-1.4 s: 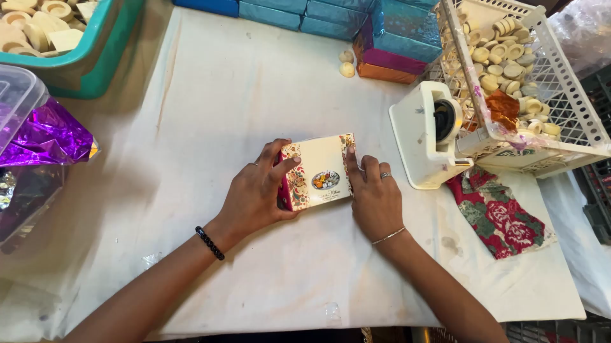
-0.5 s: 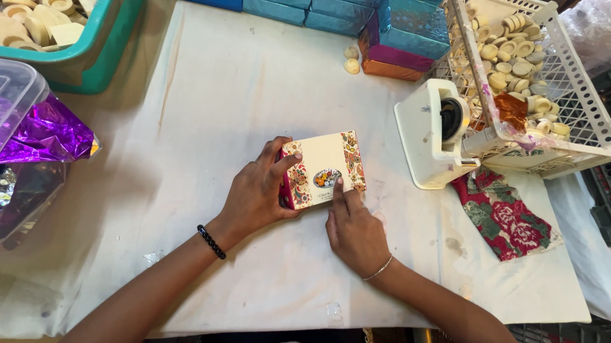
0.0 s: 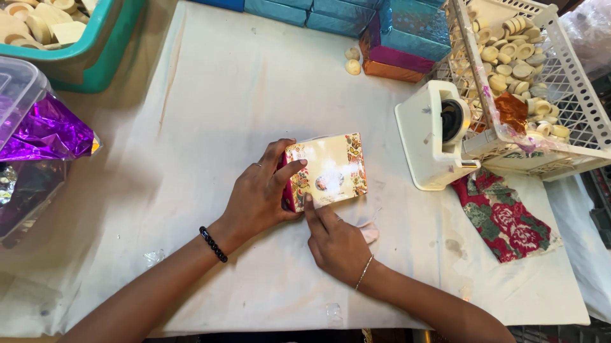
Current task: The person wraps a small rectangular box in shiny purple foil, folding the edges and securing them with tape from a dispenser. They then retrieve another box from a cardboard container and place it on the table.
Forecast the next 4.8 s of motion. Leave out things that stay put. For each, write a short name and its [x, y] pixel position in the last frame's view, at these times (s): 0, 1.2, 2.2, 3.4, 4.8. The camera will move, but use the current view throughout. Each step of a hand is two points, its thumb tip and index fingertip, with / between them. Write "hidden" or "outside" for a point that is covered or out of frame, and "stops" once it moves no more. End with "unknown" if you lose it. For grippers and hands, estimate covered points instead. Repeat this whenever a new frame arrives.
small cream floral box: [325, 171] [325, 170] [328, 172] [326, 174] [310, 172]
pale pink wiping cloth: [368, 232] [368, 232] [368, 232] [367, 154] [373, 206]
left hand: [308, 207]/[300, 159] [302, 214]/[297, 160] [309, 211]/[302, 166] [310, 215]/[305, 170] [312, 212]/[287, 153]
right hand: [313, 238]/[308, 198] [358, 192]/[342, 165] [317, 222]/[309, 180] [378, 154]/[377, 121] [374, 199]/[363, 207]

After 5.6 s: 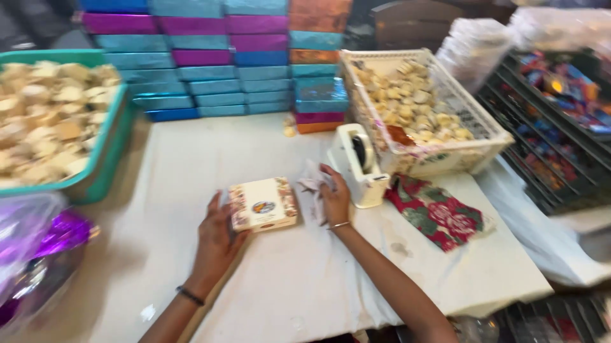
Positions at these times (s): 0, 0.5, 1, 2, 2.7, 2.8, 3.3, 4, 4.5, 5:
small cream floral box: [262, 204] [263, 197] [263, 197] [263, 197] [263, 197] [263, 197] [263, 197] [263, 197] [263, 197] [280, 184]
pale pink wiping cloth: [311, 191] [318, 176] hidden hidden hidden hidden hidden hidden [316, 165] [316, 165]
purple and silver foil sheet: [63, 233] [63, 233] [63, 233] outside outside outside outside [231, 162] [240, 194] [230, 203]
clear plastic container lid: [21, 233] [21, 233] [21, 233] outside [4, 220] stops
left hand: [249, 230]/[232, 204] outside outside outside outside outside outside [77, 258]/[74, 241] [224, 218]/[222, 194] [238, 225]/[234, 205]
right hand: [322, 185]/[323, 166] [321, 160]/[315, 157] [298, 173]/[299, 173] outside outside outside outside [280, 160]/[272, 149] [292, 179]/[290, 181] [293, 177]/[292, 168]

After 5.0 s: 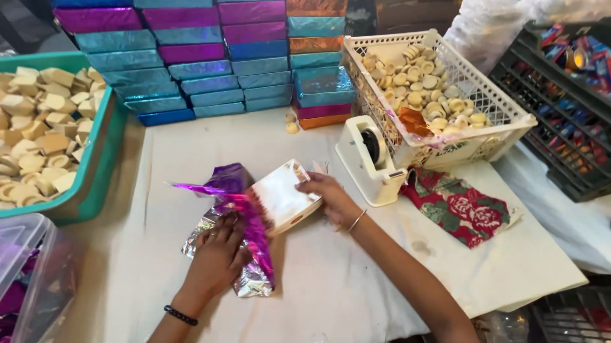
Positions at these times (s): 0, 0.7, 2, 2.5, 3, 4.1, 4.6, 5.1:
small cream floral box: [284, 196] [292, 181] [263, 218] [260, 219] [224, 204] [252, 213] [251, 221] [251, 221]
pale pink wiping cloth: [321, 169] [321, 169] [321, 169] [321, 169] [321, 169] [321, 169] [317, 206] [331, 211]
purple and silver foil sheet: [232, 224] [272, 247] [237, 227] [241, 229] [242, 230] [252, 222] [253, 226] [260, 230]
left hand: [243, 248]/[236, 225] [259, 241]/[257, 221] unknown
right hand: [299, 187]/[296, 177] [311, 187]/[303, 146] [279, 223]/[265, 190] [280, 226]/[259, 185] [255, 212]/[234, 190] [238, 251]/[225, 226] [306, 193]/[300, 178] [329, 204]/[329, 201]

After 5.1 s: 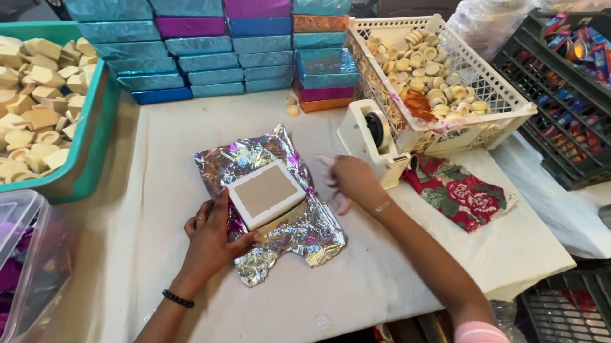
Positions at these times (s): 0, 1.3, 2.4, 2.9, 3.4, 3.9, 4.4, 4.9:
pale pink wiping cloth: [337, 191] [377, 228] stops
purple and silver foil sheet: [269, 204] [268, 189] stops
left hand: [255, 236]/[222, 190] [246, 261]/[240, 236] [237, 230]/[227, 225] [238, 241]/[236, 227] [236, 241]/[235, 227] [233, 244]/[234, 230] [226, 234]/[229, 222] [228, 233]/[225, 224]
right hand: [337, 182]/[337, 179] [348, 209]/[334, 204] [331, 192]/[332, 188] stops

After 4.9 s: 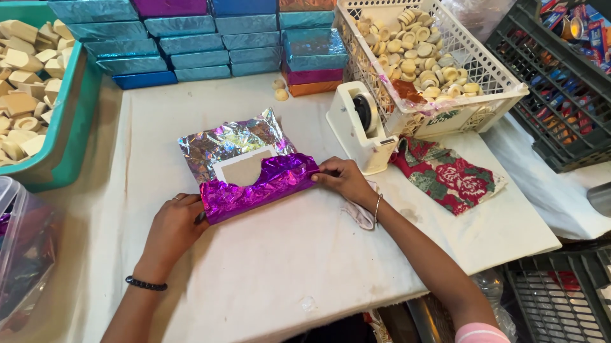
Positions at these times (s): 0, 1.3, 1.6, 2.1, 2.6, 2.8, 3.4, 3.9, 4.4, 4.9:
purple and silver foil sheet: [250, 171] [254, 174] [250, 180] [259, 190] [261, 191] [259, 189] [253, 184] [247, 171] [248, 169] [245, 166]
left hand: [210, 220]/[207, 212] [185, 198]/[184, 194] [211, 229]/[214, 201] [231, 269]/[242, 227] [240, 218]/[227, 178] [241, 218]/[229, 176] [242, 263]/[239, 209] [216, 217]/[211, 198] [241, 233]/[237, 210] [268, 220]/[258, 187]
right hand: [314, 179]/[316, 175] [330, 205]/[325, 201] [330, 215]/[323, 213] [335, 219]/[328, 214] [332, 220]/[326, 215] [331, 220]/[323, 216] [324, 197]/[319, 191] [307, 165]/[303, 164] [299, 157]/[298, 161] [290, 153]/[284, 138]

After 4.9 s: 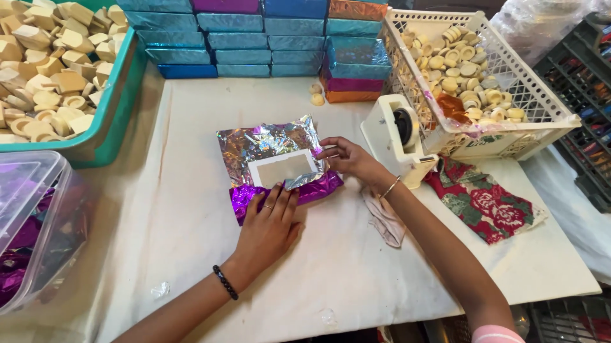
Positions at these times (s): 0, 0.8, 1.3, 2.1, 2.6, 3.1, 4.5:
purple and silver foil sheet: [282, 170] [282, 169] [284, 170] [287, 177] [287, 176] [286, 176] [291, 183]
left hand: [299, 225]/[294, 192] [302, 223]/[296, 189] [302, 220]/[297, 188] [304, 221]/[301, 188] [302, 221]/[301, 190] [301, 220]/[300, 188] [309, 211]/[299, 173]
right hand: [327, 161]/[322, 146] [328, 157]/[329, 135] [294, 167]/[290, 153] [293, 146]/[287, 136] [288, 151]/[283, 131] [294, 141]/[291, 130] [308, 163]/[300, 157]

